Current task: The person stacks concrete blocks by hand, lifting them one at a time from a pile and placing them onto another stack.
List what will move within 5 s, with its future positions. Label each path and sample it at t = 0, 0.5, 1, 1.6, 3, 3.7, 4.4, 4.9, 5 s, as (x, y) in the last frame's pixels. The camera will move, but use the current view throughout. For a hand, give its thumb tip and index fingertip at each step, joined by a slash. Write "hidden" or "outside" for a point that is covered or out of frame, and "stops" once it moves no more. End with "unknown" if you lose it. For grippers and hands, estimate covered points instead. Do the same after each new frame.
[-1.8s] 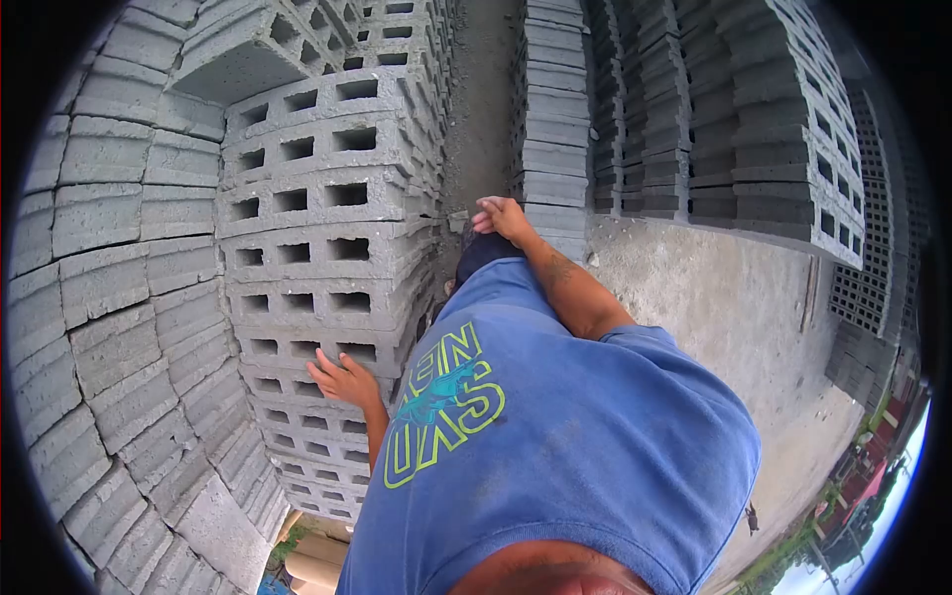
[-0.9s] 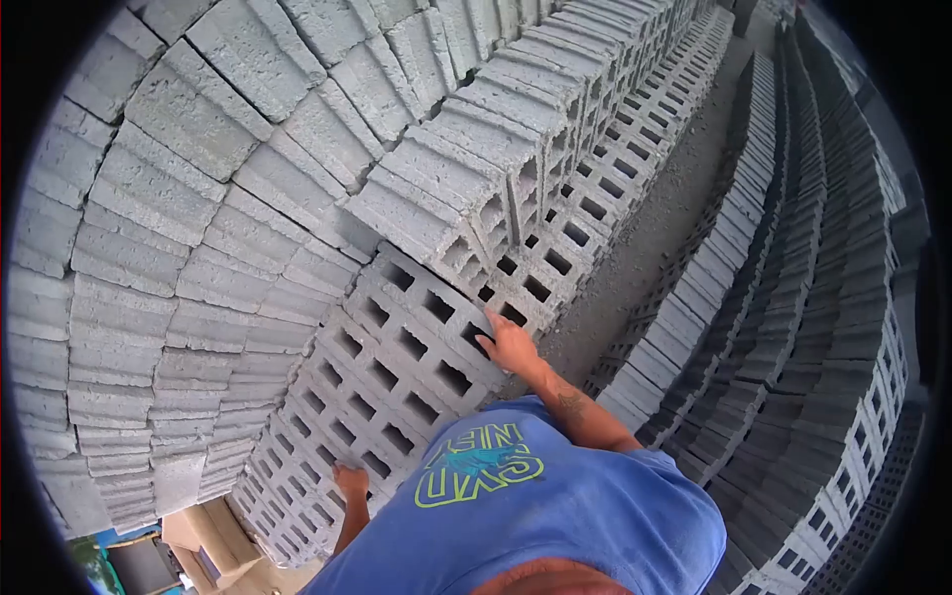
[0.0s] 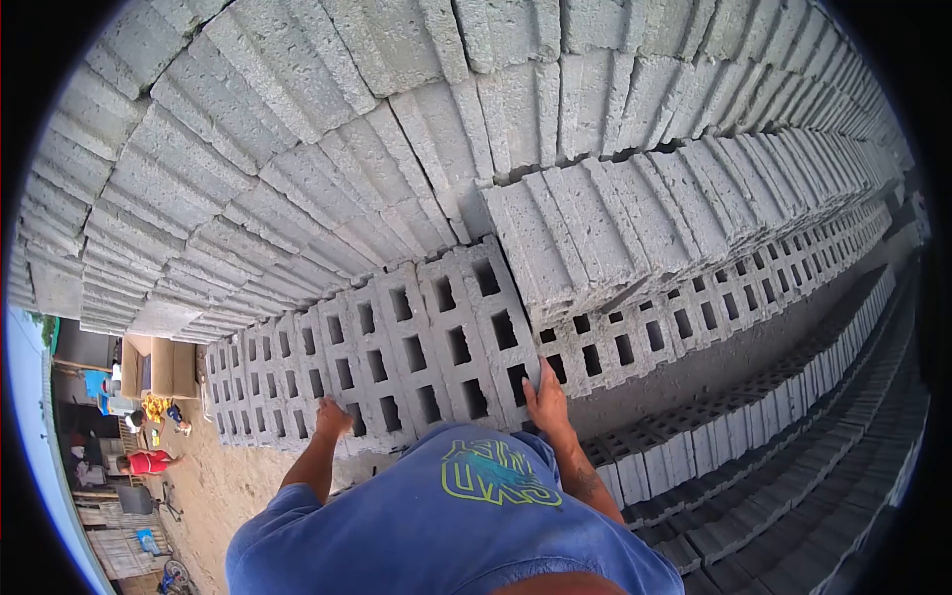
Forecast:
left hand: (345, 417)/(324, 397) (349, 411)/(330, 401) (349, 410)/(338, 410) (380, 366)/(367, 363) unknown

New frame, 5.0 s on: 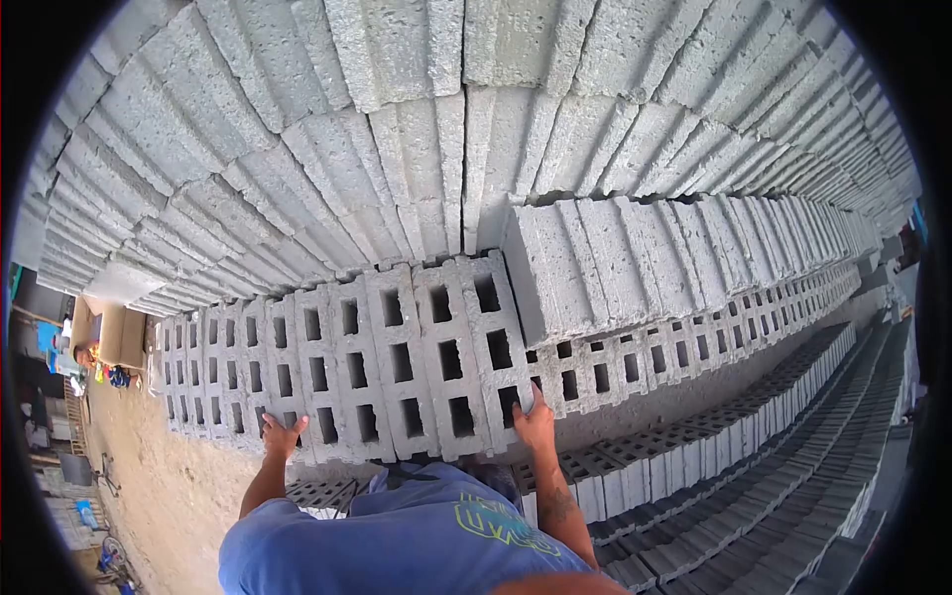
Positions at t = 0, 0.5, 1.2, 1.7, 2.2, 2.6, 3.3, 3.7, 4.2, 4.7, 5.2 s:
left hand: (307, 421)/(260, 414) (312, 414)/(287, 409) (485, 391)/(498, 363) (485, 383)/(496, 361) (486, 382)/(497, 361) (486, 383)/(498, 362) (487, 386)/(498, 364) (487, 386)/(499, 364) (479, 385)/(488, 361) (455, 404)/(470, 373) (327, 471)/(327, 456)
right hand: (517, 407)/(532, 384) (516, 403)/(530, 386) (466, 544)/(465, 545) outside outside outside outside outside unknown

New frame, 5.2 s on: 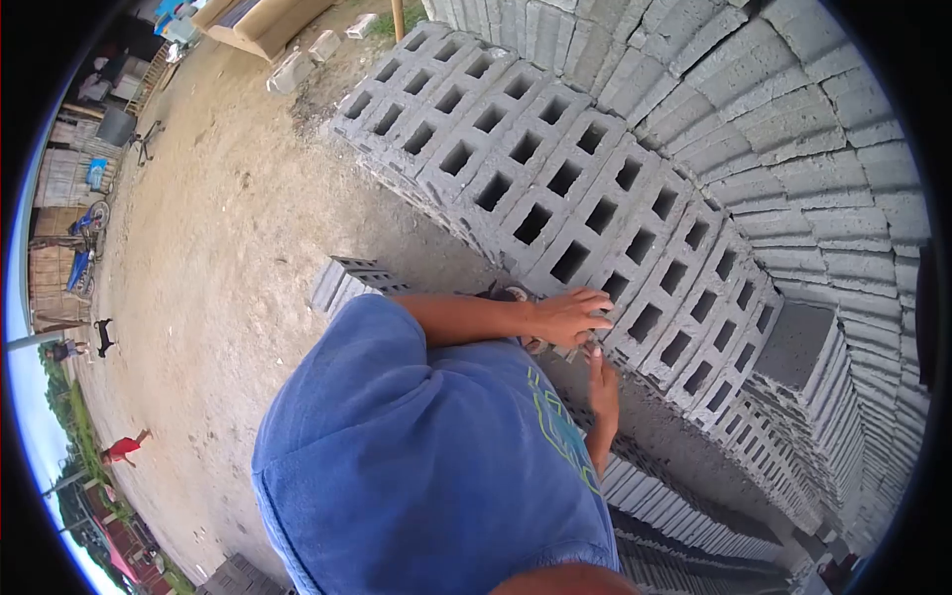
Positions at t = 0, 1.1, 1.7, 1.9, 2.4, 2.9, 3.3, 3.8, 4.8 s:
left hand: (588, 336)/(610, 327) (388, 167)/(407, 145) (394, 163)/(402, 158) (391, 160)/(398, 156) (371, 61)/(382, 49) (395, 58)/(399, 61) (396, 59)/(402, 58) (427, 91)/(442, 82) (545, 176)/(560, 161)
right hand: (602, 352)/(594, 346) (439, 156)/(458, 159) (426, 144)/(462, 157) (420, 144)/(452, 155) (420, 135)/(442, 152) (419, 134)/(439, 150) (422, 133)/(443, 142) (481, 242)/(459, 249) (480, 237)/(476, 251)

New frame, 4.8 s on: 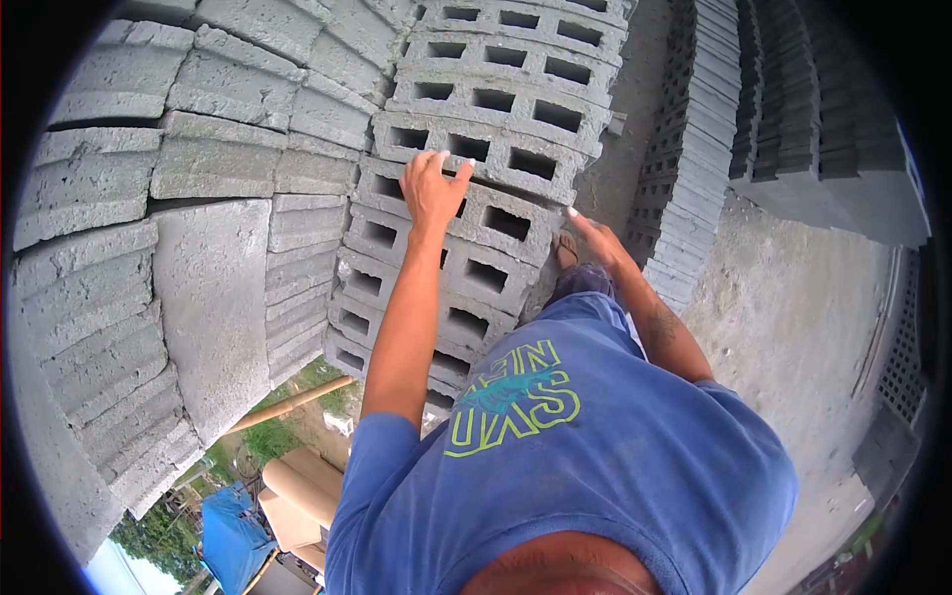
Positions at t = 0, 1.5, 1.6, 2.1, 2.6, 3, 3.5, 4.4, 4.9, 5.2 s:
left hand: (472, 166)/(448, 158) (450, 258)/(425, 247) (444, 259)/(417, 251) (425, 264)/(394, 273) (434, 267)/(397, 283) unknown
right hand: (563, 216)/(570, 222) (557, 181)/(561, 174) (537, 132)/(532, 118) (510, 79)/(493, 65) (514, 71)/(497, 59) (518, 71)/(501, 57) (518, 73)/(500, 59) outside outside outside

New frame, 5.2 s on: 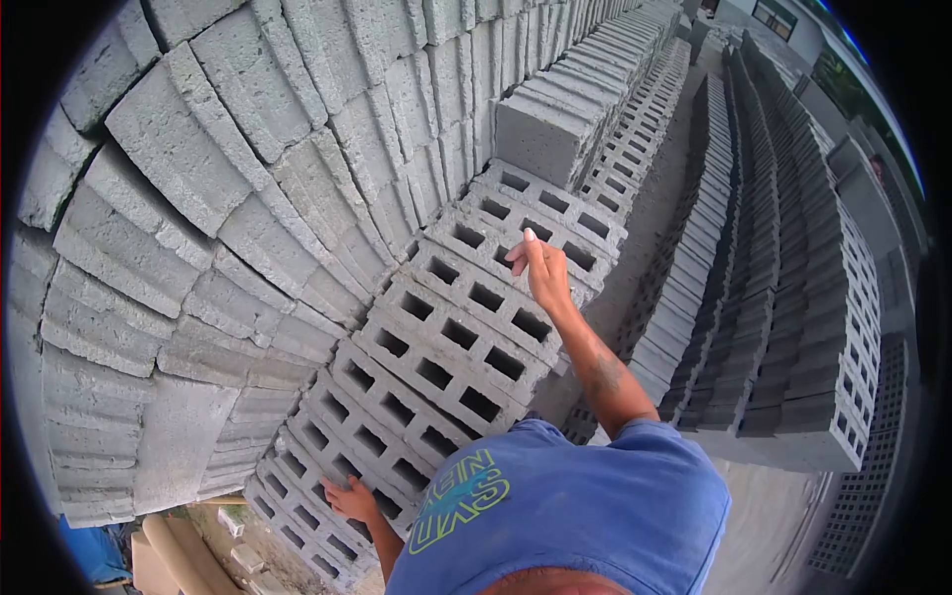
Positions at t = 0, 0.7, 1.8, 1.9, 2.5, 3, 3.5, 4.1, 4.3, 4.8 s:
left hand: (351, 479)/(320, 478) (350, 479)/(319, 477) (349, 477)/(319, 477) (349, 477)/(319, 477) (350, 477)/(320, 478) (376, 440)/(348, 428) (422, 362)/(404, 348) (415, 366)/(398, 358) (417, 364)/(400, 351) (420, 364)/(406, 343)
right hand: (530, 233)/(512, 258) (503, 316)/(507, 295) (505, 310)/(508, 296) (506, 310)/(508, 296) (510, 308)/(511, 298) (560, 392)/(561, 389) (490, 414)/(494, 418) (486, 419)/(485, 426) (493, 420)/(503, 428) (515, 369)/(506, 376)

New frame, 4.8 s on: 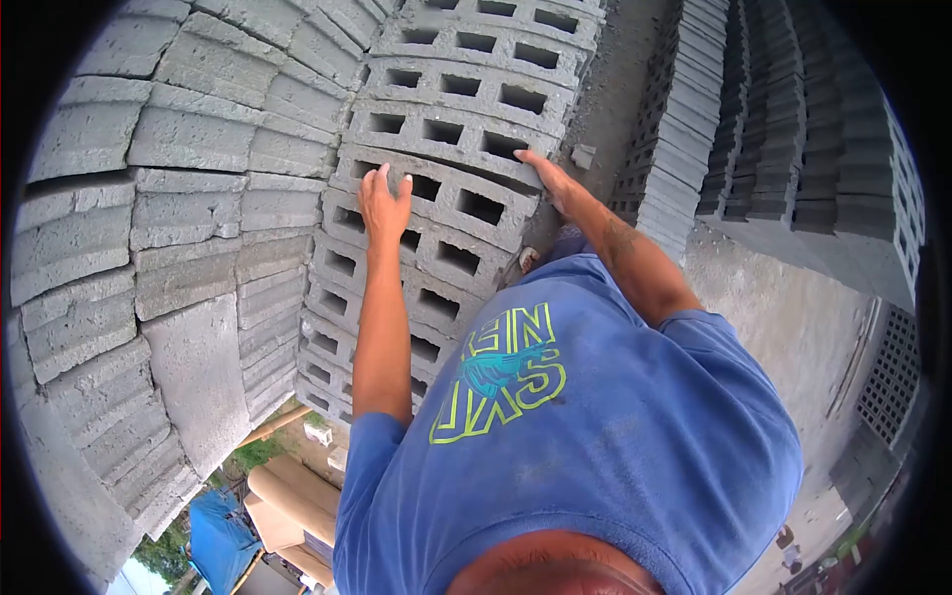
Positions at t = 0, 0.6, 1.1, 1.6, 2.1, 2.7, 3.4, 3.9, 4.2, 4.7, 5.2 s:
left hand: (407, 178)/(384, 164) (437, 134)/(414, 118) (433, 81)/(410, 75) (431, 65)/(409, 56) (455, 47)/(434, 47) (472, 3)/(449, 0) outside outside (506, 6)/outside (496, 8)/(468, 2) outside
right hand: (517, 152)/(514, 166) (555, 160)/(561, 173) (537, 113)/(552, 133) (561, 111)/(562, 137) (546, 73)/(551, 93) (584, 39)/(580, 67) (613, 10)/(608, 46) outside/(577, 29) outside/(585, 27) outside outside

